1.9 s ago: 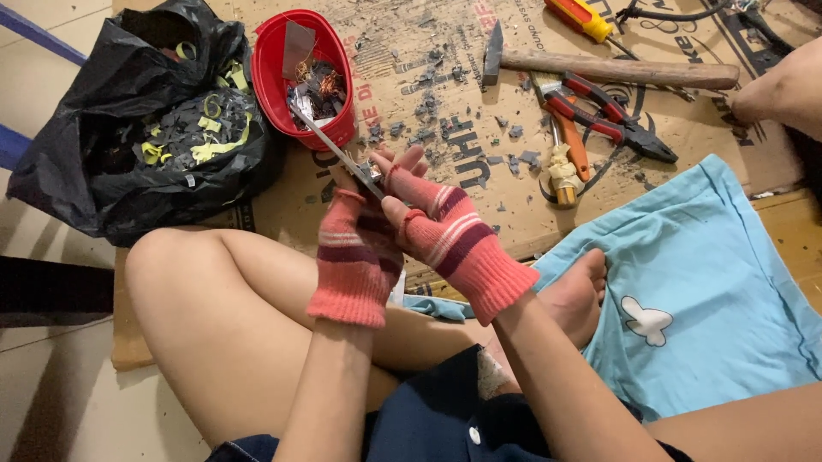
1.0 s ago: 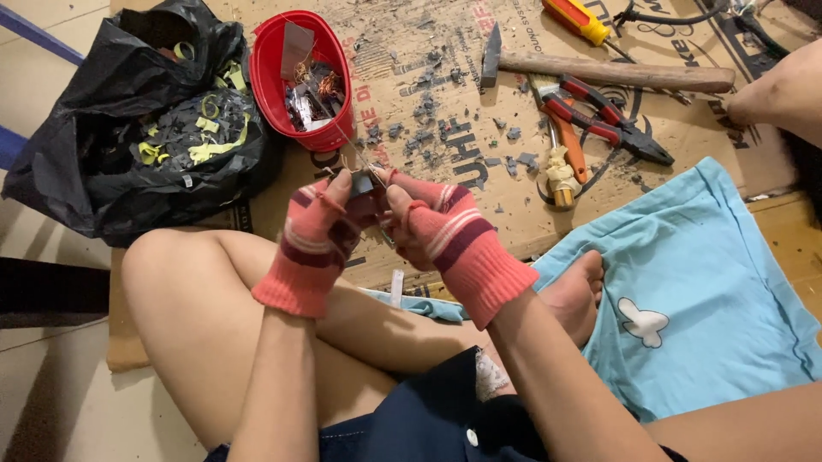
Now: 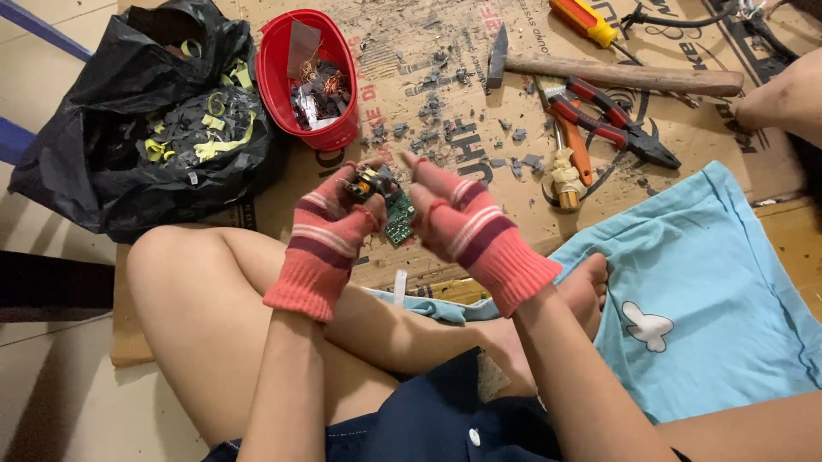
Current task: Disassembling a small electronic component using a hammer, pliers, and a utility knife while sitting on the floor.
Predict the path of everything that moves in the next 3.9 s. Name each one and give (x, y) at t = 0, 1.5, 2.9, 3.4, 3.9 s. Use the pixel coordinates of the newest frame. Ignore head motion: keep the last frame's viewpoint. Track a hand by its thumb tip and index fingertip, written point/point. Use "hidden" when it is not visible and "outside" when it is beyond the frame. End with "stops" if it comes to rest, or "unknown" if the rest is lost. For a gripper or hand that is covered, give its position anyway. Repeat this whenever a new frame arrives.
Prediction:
yellow-handled knife: (410, 157) (357, 197) (373, 178) (378, 177) (359, 188)
small black transformer component: (372, 184) (348, 193) (361, 185) (361, 186) (353, 193)
left hand: (379, 201)/(376, 163) (375, 214)/(364, 178) (370, 191)/(368, 175) (373, 197)/(371, 183) (355, 207)/(355, 183)
right hand: (411, 192)/(401, 162) (385, 228)/(360, 183) (404, 196)/(383, 171) (404, 195)/(380, 169) (392, 208)/(370, 181)

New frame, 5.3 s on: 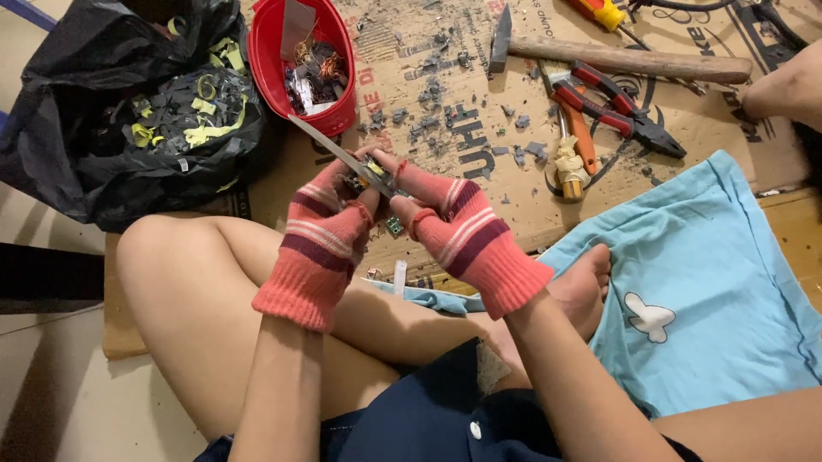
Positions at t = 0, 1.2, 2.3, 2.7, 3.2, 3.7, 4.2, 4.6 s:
yellow-handled knife: (372, 178) (494, 162) (467, 144) (467, 144) (467, 144) (467, 144) (470, 151) (416, 213)
small black transformer component: (366, 176) (402, 175) (461, 166) (457, 171) (475, 211) (439, 209) (417, 203) (424, 203)
left hand: (379, 192)/(374, 153) (403, 191)/(401, 160) (461, 189)/(451, 163) (454, 187)/(448, 157) (454, 209)/(463, 204) (436, 213)/(435, 209) (403, 205)/(411, 202) (412, 199)/(411, 196)
right hand: (399, 200)/(381, 155) (484, 200)/(512, 146) (501, 160)/(495, 140) (497, 170)/(494, 147) (489, 171)/(482, 154) (484, 182)/(490, 176) (454, 187)/(451, 163) (431, 232)/(438, 200)

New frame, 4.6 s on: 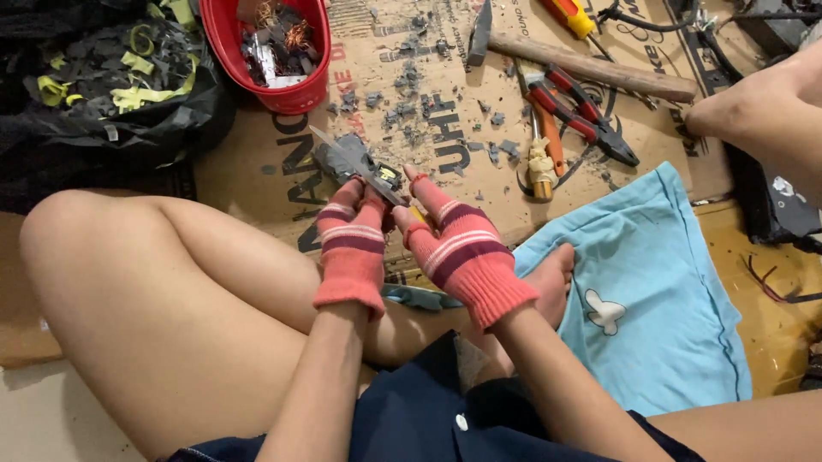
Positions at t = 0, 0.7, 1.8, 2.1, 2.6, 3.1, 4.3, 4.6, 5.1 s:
yellow-handled knife: (388, 191) (395, 187) (438, 147) (479, 154) (495, 129) stops
small black transformer component: (384, 181) (389, 202) (388, 177) (391, 175) (404, 184) (401, 187) (441, 177) stops
wooden-handled punch tool: (541, 168) (541, 168) (541, 168) (541, 168) (541, 168) (541, 168) (481, 148) (484, 162) (467, 162)
left hand: (374, 175)/(369, 171) (381, 181)/(375, 177) (374, 177)/(384, 173) (376, 179)/(378, 157) (408, 204)/(401, 157) (411, 205)/(386, 173) (438, 198)/(425, 174) stops
right hand: (401, 212)/(405, 179) (403, 216)/(409, 185) (447, 175)/(446, 159) (458, 176)/(477, 156) (418, 179)/(423, 181) (416, 192)/(414, 181) (492, 151)/(486, 136) (496, 160)/(495, 154) (473, 176)/(470, 169)

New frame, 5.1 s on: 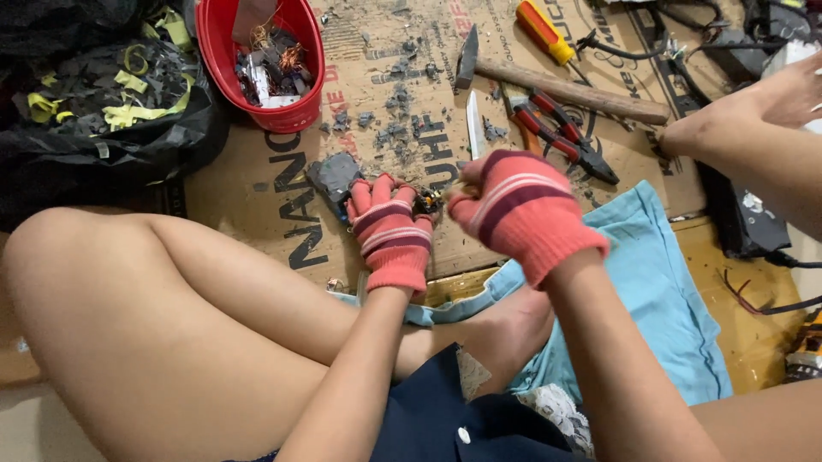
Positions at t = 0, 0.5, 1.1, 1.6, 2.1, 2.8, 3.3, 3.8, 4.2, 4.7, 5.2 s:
wooden-handled punch tool: (460, 191) (461, 184) (451, 150) (446, 151) (456, 142) (455, 136) (428, 131) (434, 128) (436, 124) (437, 111) (424, 143)
wooden-handled hammer: (561, 90) (561, 90) (561, 90) (554, 72) (528, 134) (537, 260) (597, 247) (594, 301) (576, 281) (653, 209) (540, 268)
left hand: (426, 218)/(416, 201) (459, 196)/(442, 138) (476, 135)/(469, 148) (466, 129)/(463, 159) (479, 117)/(476, 143) (471, 105)/(467, 132) (447, 126)/(446, 121) (449, 119)/(452, 117) (453, 110)/(453, 122) (447, 102)/(447, 106) (427, 127)/(432, 139)
right hand: (461, 204)/(457, 198) (461, 198)/(462, 190) (458, 118)/(449, 93) (557, 101)/(557, 93) (501, 123)/(502, 122) (495, 195)/(497, 201) (554, 186)/(553, 170) (542, 256)/(549, 166) (541, 206)/(530, 162) (587, 162)/(584, 109) (507, 194)/(499, 195)

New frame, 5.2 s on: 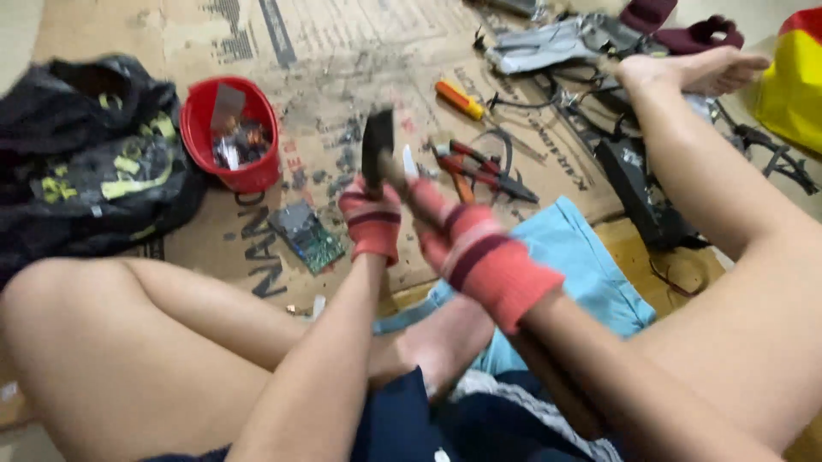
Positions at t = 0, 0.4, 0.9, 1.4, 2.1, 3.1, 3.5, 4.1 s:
small black transformer component: hidden (368, 228) (368, 228) (372, 215) (372, 206) (394, 194) (391, 191) (332, 219)
wooden-handled punch tool: (371, 190) (292, 173) (345, 211) (346, 219) (336, 212) (359, 208) (347, 207) (295, 229)
wooden-handled hammer: (450, 244) (496, 206) (514, 224) (525, 221) stops
left hand: (382, 186)/(386, 193) (316, 160)/(296, 175) (349, 228)/(350, 205) (360, 224)/(352, 210) (366, 224)/(362, 193) (390, 202)/(371, 194) (376, 208)/(378, 206) (316, 218)/(305, 230)
right hand: (413, 197)/(410, 200) (456, 176)/(446, 132) (405, 207)/(406, 192) (385, 211)/(385, 210) (386, 206)/(385, 197) (406, 188)/(404, 196) (436, 171)/(430, 185) (285, 150)/(298, 138)

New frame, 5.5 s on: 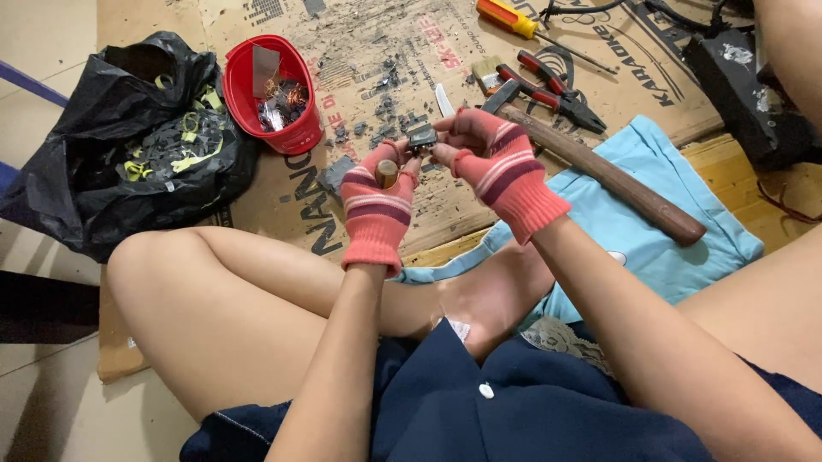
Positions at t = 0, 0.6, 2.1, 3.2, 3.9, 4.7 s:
wooden-handled punch tool: (387, 171) (388, 171) (368, 138) (414, 132) (412, 129) (426, 139)
wooden-handled hammer: (591, 163) (591, 163) (591, 163) (602, 148) (542, 168) (543, 121)
left hand: (418, 161)/(410, 141) (419, 159)/(415, 147) (384, 106)/(390, 128) (434, 114)/(436, 130) (436, 106)/(434, 123) (441, 119)/(447, 135)
right hand: (435, 149)/(436, 124) (436, 144)/(440, 148) (500, 133)/(490, 146) (530, 132)/(533, 123) (488, 74)/(481, 123) (480, 55)/(472, 60)

